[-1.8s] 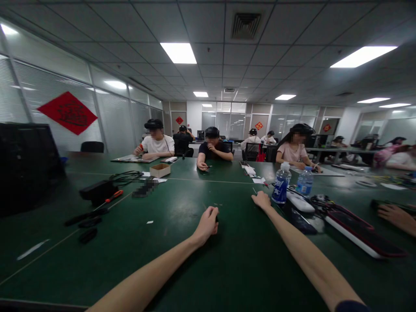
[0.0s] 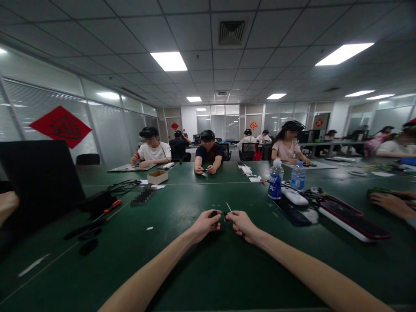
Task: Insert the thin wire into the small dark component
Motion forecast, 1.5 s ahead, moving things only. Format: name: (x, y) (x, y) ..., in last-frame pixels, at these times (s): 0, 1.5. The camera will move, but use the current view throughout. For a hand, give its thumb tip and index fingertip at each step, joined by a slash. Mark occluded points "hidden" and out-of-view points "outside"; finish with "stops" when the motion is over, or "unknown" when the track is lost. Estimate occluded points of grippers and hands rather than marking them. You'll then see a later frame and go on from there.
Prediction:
left hand: (221, 215)/(222, 214) (227, 229)/(223, 220)

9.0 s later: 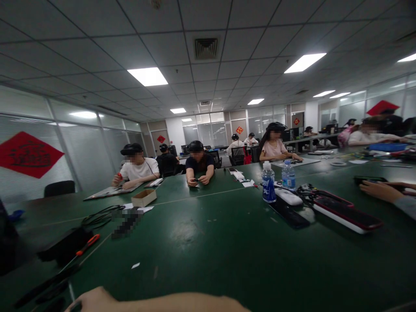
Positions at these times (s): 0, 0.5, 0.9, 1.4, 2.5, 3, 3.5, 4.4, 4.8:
small dark component: hidden (166, 250) (217, 236) (212, 243) (214, 250) (214, 250) (211, 242) (208, 240) (209, 239)
thin screwdriver with black handle: hidden (218, 224) (239, 224) (232, 240) (232, 242) (231, 242) (230, 240) (228, 246) (229, 244)

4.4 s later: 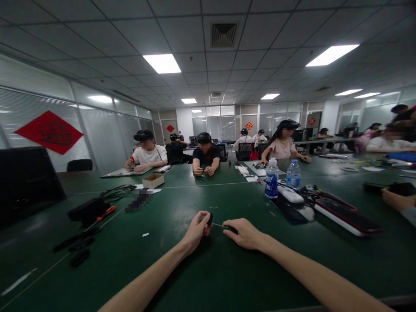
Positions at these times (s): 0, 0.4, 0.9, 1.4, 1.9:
thin screwdriver with black handle: (227, 228) (228, 227) (232, 221) (230, 226) (229, 227)
right hand: (227, 233)/(223, 229) (228, 231)/(225, 227) (230, 225)/(228, 221) (228, 230)/(226, 227) (228, 232)/(225, 229)

